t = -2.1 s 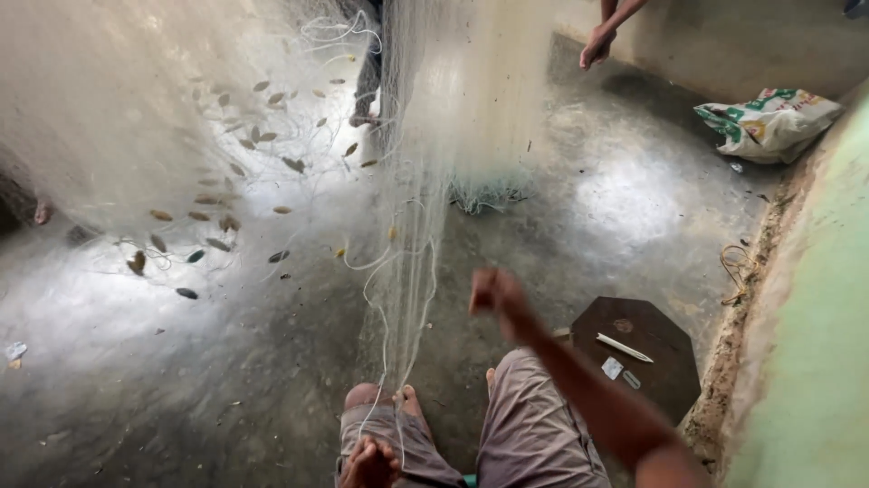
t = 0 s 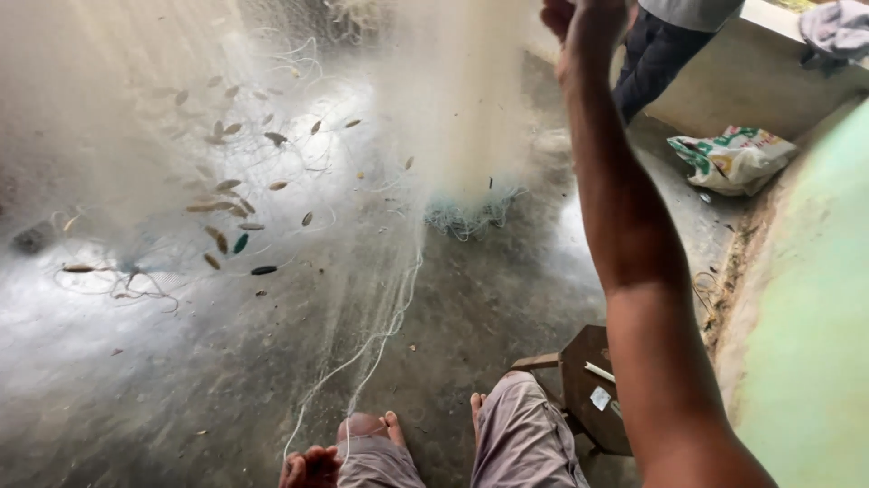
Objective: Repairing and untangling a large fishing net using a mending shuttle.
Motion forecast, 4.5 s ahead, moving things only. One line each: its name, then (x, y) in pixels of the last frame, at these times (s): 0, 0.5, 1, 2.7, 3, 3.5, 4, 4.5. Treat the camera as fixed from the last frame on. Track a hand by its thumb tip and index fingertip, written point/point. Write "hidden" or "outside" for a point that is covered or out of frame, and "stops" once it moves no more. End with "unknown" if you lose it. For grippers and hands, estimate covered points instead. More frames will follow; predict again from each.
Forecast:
translucent fishing net with pale blue edge rope: (434, 176) (439, 193) (443, 208) outside (501, 441) (499, 406) (463, 369) (487, 357)
right hand: outside (516, 280)/(510, 280) (644, 394)/(637, 396) outside (764, 484)/(749, 481) (744, 482)/(722, 467) (728, 459)/(710, 450) outside/(732, 476)

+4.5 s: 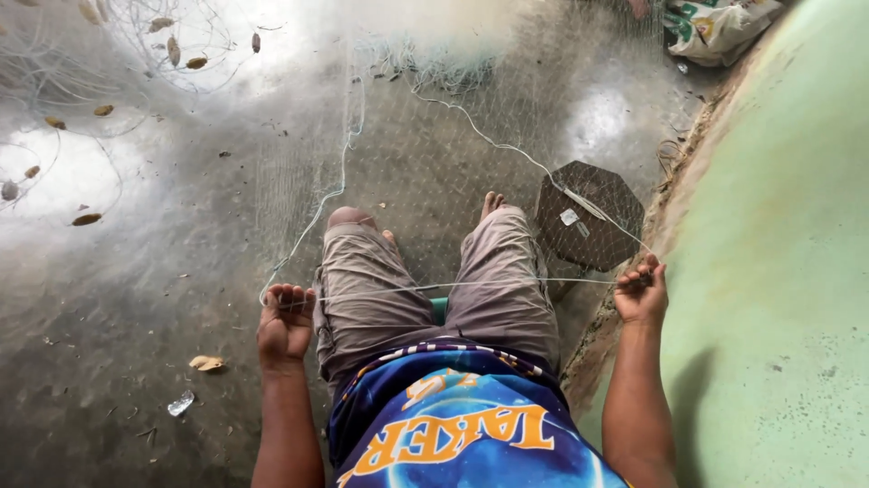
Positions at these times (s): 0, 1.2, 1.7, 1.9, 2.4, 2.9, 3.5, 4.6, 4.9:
translucent fishing net with pale blue edge rope: (434, 149) (437, 127) (431, 127) (426, 134) (382, 146) (353, 187) (404, 175) (443, 176) (440, 169)
left hand: (267, 294)/(276, 286) (240, 308)/(220, 312) (224, 316)/(201, 321) (197, 318)/(173, 320) (124, 324)/(89, 327) (165, 325)/(141, 332) (193, 317)/(179, 321) (195, 302)/(189, 295) (201, 287)/(193, 284)
right hand: (666, 261)/(650, 253) (696, 281)/(684, 273) (685, 278)/(673, 270) (657, 278)/(644, 268) (597, 274)/(585, 268) (617, 273)/(603, 265) (633, 270)/(618, 263) (637, 280)/(625, 274) (620, 284)/(593, 272)

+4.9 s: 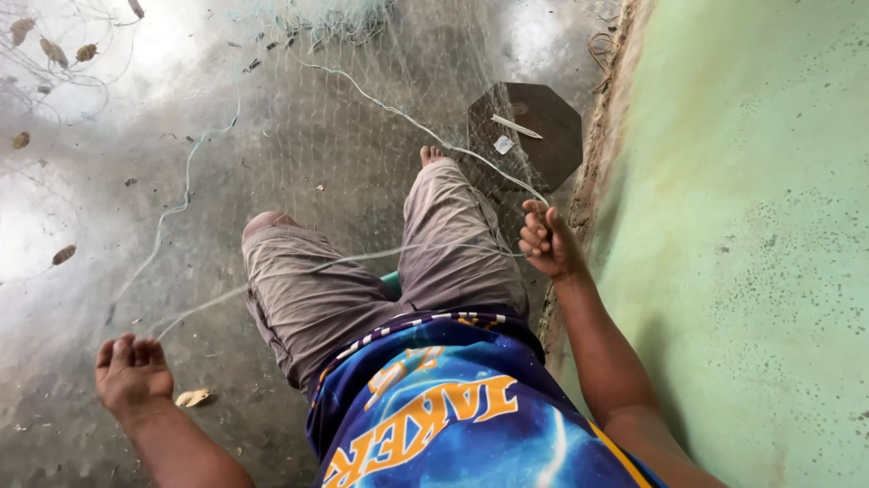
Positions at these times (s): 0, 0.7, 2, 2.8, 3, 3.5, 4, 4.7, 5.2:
translucent fishing net with pale blue edge rope: (333, 142) (385, 106) (349, 71) (348, 59) (349, 65) (366, 78) (361, 87) (347, 80) (342, 78)
left hand: (123, 343)/(112, 343) (378, 173)/(390, 174) (317, 151)/(321, 151) (324, 128)/(311, 135) (343, 131)/(335, 128) (349, 140)/(350, 143) (342, 149)/(342, 148) (338, 147)/(334, 145) (339, 153)/(334, 149)
right hand: (552, 212)/(526, 207) (502, 231)/(488, 227) (456, 138)/(463, 141) (458, 138)/(451, 143) (461, 139)/(455, 142) (462, 139)/(455, 141) (461, 137)/(452, 140) (443, 144)/(432, 147) (432, 152)/(427, 155)

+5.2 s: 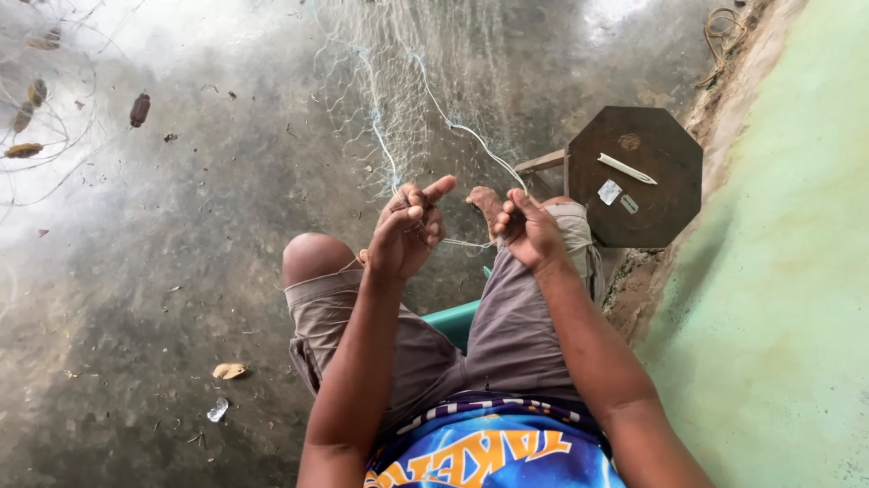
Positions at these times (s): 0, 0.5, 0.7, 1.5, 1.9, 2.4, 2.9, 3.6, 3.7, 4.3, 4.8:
translucent fishing net with pale blue edge rope: (428, 102) (370, 82) (374, 83) (320, 111) (323, 93) (315, 86) (331, 101) (337, 103) (337, 104) (347, 114) (343, 120)
small razor blade: (629, 203) (629, 203) (634, 200) (632, 187) (388, 180) hidden hidden hidden hidden hidden (433, 171)
left hand: (419, 213)/(412, 205) (367, 200)/(355, 195) (357, 199)/(347, 195) (353, 203)/(339, 201) (367, 202)/(355, 195) (348, 196)/(339, 191) (364, 190)/(364, 184) (359, 190)/(361, 184) (359, 191)/(362, 186) (380, 199)/(388, 191) (373, 199)/(387, 189)
right hand: (517, 191)/(510, 194) (626, 207)/(626, 201) (605, 215)/(639, 200) (634, 191)/(637, 189) (404, 168)/(400, 180) (419, 151)/(414, 163) (441, 147)/(435, 158) (431, 152)/(426, 163) (431, 152)/(426, 163) (446, 152)/(440, 162) (450, 173)/(447, 173)

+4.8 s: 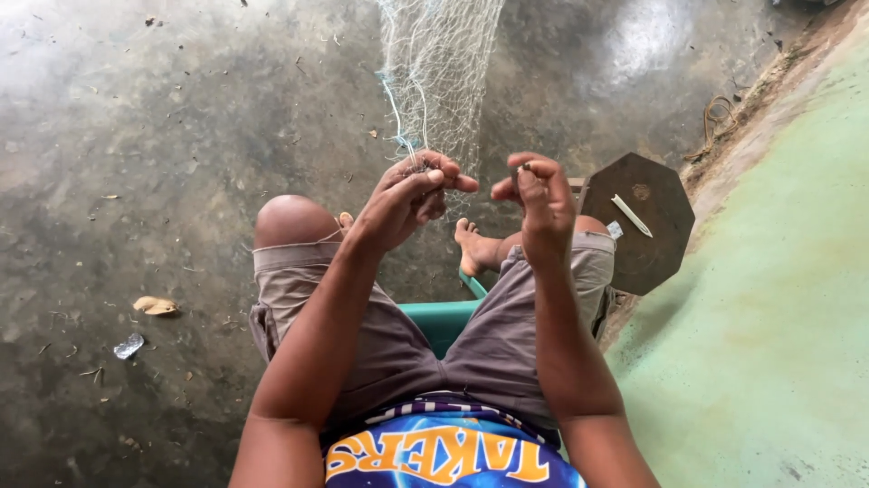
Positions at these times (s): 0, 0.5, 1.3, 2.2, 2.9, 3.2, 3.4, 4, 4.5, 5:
translucent fishing net with pale blue edge rope: (437, 81) (438, 85) (425, 90) (428, 91) (436, 98) (444, 108) (450, 113) (430, 106) (418, 102) (416, 106)
small razor blade: (524, 168) (468, 179) (454, 176) (479, 168) (522, 177) (530, 185) (533, 187) (506, 181) (470, 162) (452, 168)
left hand: (439, 175)/(454, 169) (439, 171)/(444, 168) (438, 171)/(442, 170) (430, 167)/(434, 167) (419, 159)/(422, 150) (436, 168)/(431, 154) (445, 176)/(435, 155) (446, 177)/(426, 154) stops
right hand: (526, 174)/(520, 172) (475, 185)/(478, 183) (460, 182)/(465, 176) (483, 175)/(484, 173) (528, 186)/(520, 185) (536, 193)/(528, 193) (537, 195)/(528, 193) (517, 184)/(510, 185) (472, 173)/(476, 168) (454, 178)/(459, 174)

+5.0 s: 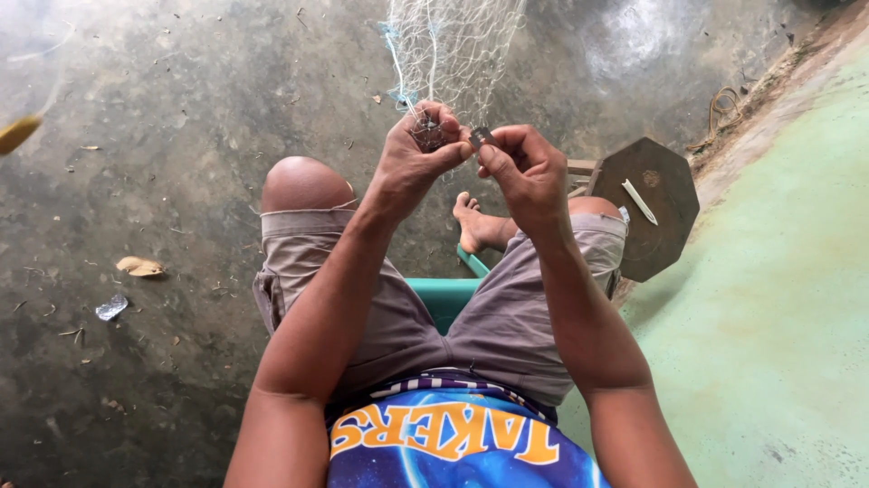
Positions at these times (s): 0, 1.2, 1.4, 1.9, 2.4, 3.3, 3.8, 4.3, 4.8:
translucent fishing net with pale blue edge rope: (448, 65) (445, 70) (444, 70) (447, 70) (476, 69) (519, 68) (519, 65) (514, 65) (505, 66)
left hand: (476, 146)/(455, 122) (471, 149)/(450, 129) (469, 146)/(446, 125) (448, 142)/(440, 132) (424, 124)/(421, 122) (457, 129)/(452, 126) (455, 119)/(450, 119) stops
right hand: (482, 148)/(487, 144) (477, 150)/(481, 147) (474, 150)/(476, 147) (491, 171)/(486, 171) (602, 187)/(599, 187) (624, 234)/(619, 229) (614, 230)/(609, 226) (610, 226)/(605, 224) (604, 225)/(599, 224)

